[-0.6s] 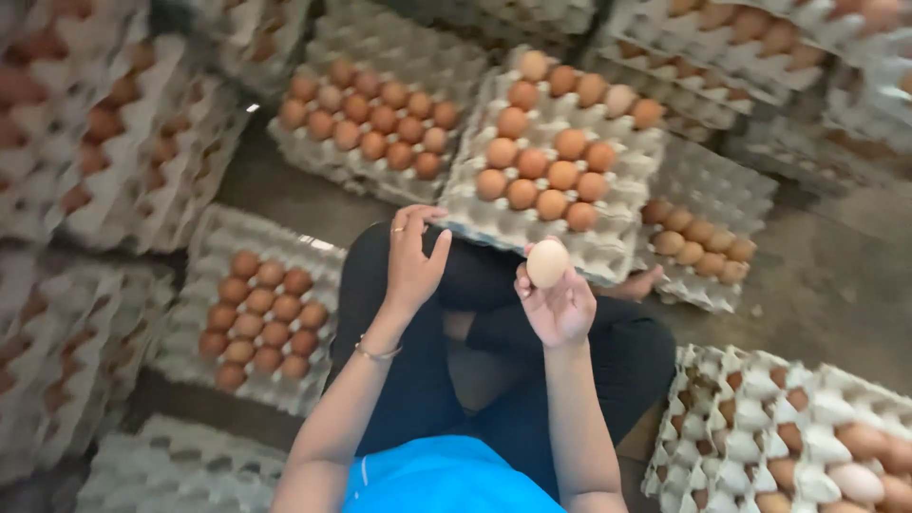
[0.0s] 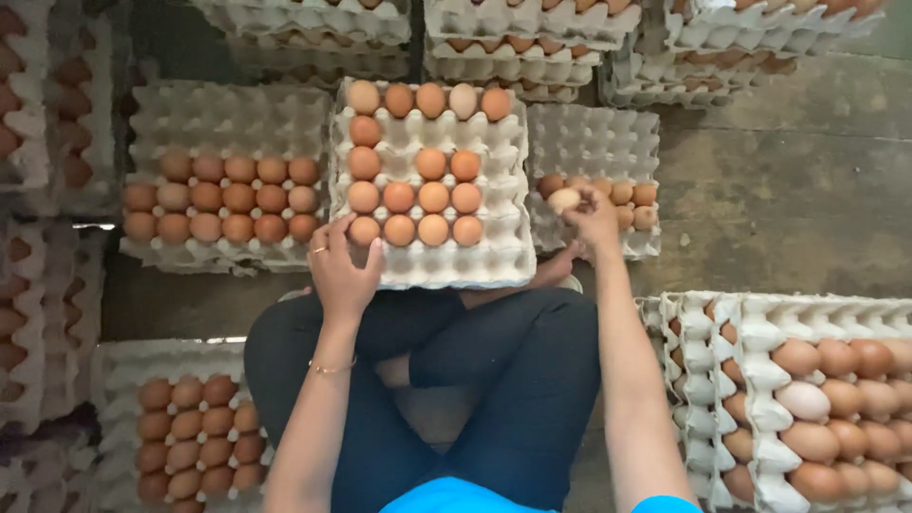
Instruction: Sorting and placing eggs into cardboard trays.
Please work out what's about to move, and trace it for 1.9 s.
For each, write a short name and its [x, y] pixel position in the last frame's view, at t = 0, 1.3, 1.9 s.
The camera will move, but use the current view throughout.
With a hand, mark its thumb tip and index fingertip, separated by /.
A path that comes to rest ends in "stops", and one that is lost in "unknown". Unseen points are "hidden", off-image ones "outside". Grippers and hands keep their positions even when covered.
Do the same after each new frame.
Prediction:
pale cream egg: [564, 201] [275, 188] [260, 141]
left hand: [381, 243]/[356, 217] [295, 197]/[259, 181] [264, 146]/[254, 129]
right hand: [560, 214]/[571, 187] [435, 218]/[437, 196] [426, 222]/[421, 213]

